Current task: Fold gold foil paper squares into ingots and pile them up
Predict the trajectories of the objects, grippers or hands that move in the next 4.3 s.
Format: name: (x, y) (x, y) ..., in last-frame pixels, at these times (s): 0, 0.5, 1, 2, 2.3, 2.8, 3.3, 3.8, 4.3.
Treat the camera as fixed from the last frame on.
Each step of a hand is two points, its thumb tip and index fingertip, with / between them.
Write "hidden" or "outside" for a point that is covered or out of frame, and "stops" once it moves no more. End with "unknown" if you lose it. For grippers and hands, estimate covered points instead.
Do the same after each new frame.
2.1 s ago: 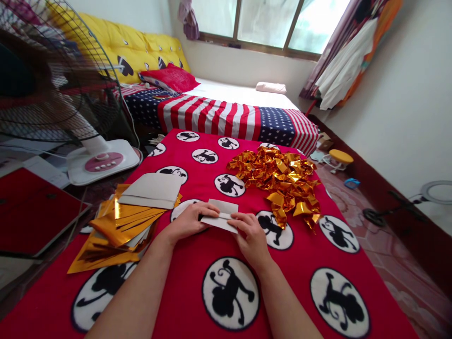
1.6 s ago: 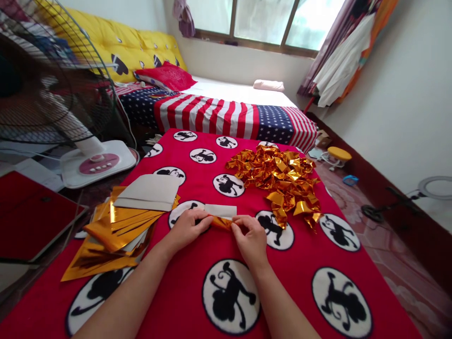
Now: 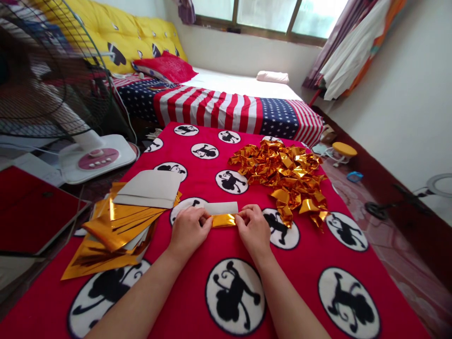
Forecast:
left hand: (209, 218)/(208, 221) (208, 216)/(207, 221) (208, 216)/(206, 221) (208, 216)/(204, 215) (208, 216)/(202, 213) (210, 217)/(203, 216) (211, 218)/(203, 217) (212, 218)/(206, 214) (222, 214)/(220, 214)

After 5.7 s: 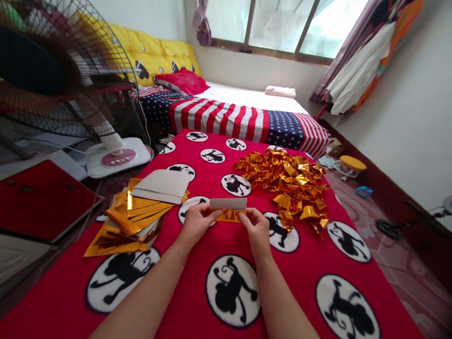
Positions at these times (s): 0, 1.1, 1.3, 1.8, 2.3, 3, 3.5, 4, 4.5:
left hand: (223, 212)/(222, 208) (218, 212)/(220, 209) (219, 213)/(221, 209) (217, 209)/(219, 209) (213, 212)/(215, 212) (212, 216)/(224, 213) (218, 216)/(219, 219) (214, 217)/(221, 220) (213, 214)/(224, 214)
right hand: (240, 213)/(240, 213) (243, 213)/(242, 217) (243, 213)/(242, 217) (244, 212)/(242, 217) (240, 214)/(238, 218) (240, 216)/(242, 214) (197, 228)/(221, 199) (197, 235)/(221, 205) (219, 243)/(235, 214)

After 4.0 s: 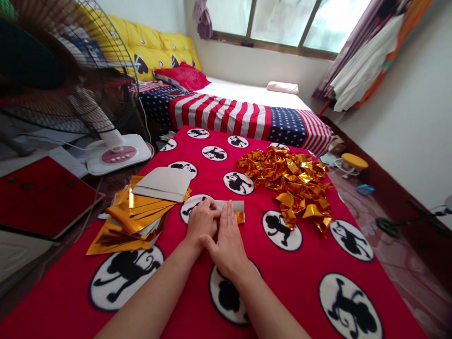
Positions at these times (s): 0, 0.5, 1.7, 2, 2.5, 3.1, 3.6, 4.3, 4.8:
left hand: (216, 215)/(223, 218) (215, 213)/(226, 212) (224, 231)/(228, 210) (229, 236)/(229, 209) (245, 227)/(233, 198) (226, 222)/(216, 200) (222, 218)/(215, 197) (222, 214)/(218, 193) (224, 221)/(233, 213)
right hand: (200, 233)/(224, 203) (222, 241)/(237, 212) (203, 239)/(216, 207) (216, 240)/(229, 212) (230, 239)/(237, 213) (233, 236)/(238, 213) (241, 217)/(258, 196) (246, 213)/(246, 204) (248, 213)/(247, 210)

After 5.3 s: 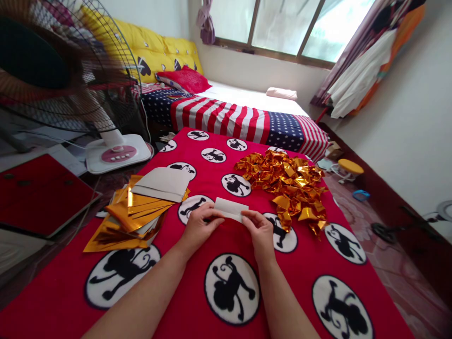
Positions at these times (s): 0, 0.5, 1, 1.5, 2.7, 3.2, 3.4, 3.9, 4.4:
gold foil paper square with grey backing: (230, 210) (227, 214) (225, 215) (227, 213) (227, 235) (225, 232) (224, 231) (218, 214) (217, 215)
left hand: (224, 218)/(225, 218) (220, 215)/(218, 203) (218, 210)/(211, 196) (218, 207)/(209, 192) (227, 218)/(225, 210) (224, 213)/(223, 207) (223, 213)/(224, 206) (209, 201)/(206, 196) (210, 204)/(206, 198)
right hand: (243, 216)/(242, 213) (238, 218)/(242, 207) (236, 222)/(236, 212) (235, 221)/(243, 206) unknown

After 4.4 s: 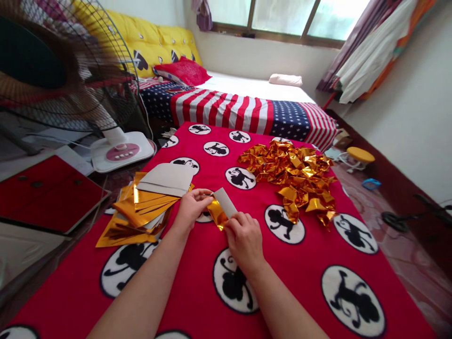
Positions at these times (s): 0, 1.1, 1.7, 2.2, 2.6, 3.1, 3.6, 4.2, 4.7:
gold foil paper square with grey backing: (222, 208) (232, 203) stops
left hand: (215, 198)/(211, 192) (220, 201)/(216, 196) (219, 204)/(225, 206) (234, 227)/(240, 217) (231, 221)/(237, 217) (230, 216)/(235, 217) (232, 224)/(233, 225) (232, 221)/(234, 223) (230, 217)/(229, 221)
right hand: (227, 225)/(226, 227) (246, 209)/(245, 219) (243, 215)/(242, 222) (247, 213)/(245, 215) (248, 219)/(239, 214) (242, 222)/(236, 218) (242, 223)/(238, 221) stops

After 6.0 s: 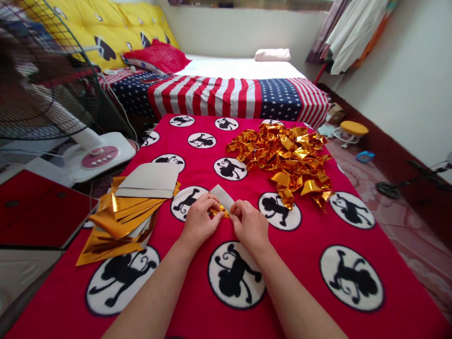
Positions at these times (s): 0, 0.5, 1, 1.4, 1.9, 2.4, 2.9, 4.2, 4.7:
gold foil paper square with grey backing: (221, 201) (221, 200) (222, 201) (222, 202) (224, 202) (226, 202) (234, 208) stops
left hand: (222, 211)/(221, 213) (217, 212)/(224, 213) (218, 212)/(226, 212) (224, 212)/(225, 213) (223, 213)/(225, 214) (223, 211)/(228, 214) (225, 216)/(230, 216) (229, 220)/(231, 216) (229, 220)/(231, 216)
right hand: (233, 215)/(231, 213) (232, 214)/(224, 210) (232, 214)/(225, 210) (240, 213)/(238, 210) (241, 211)/(241, 202) (237, 208)/(239, 197) (244, 224)/(239, 221) (238, 218)/(235, 220) (237, 216)/(237, 218)

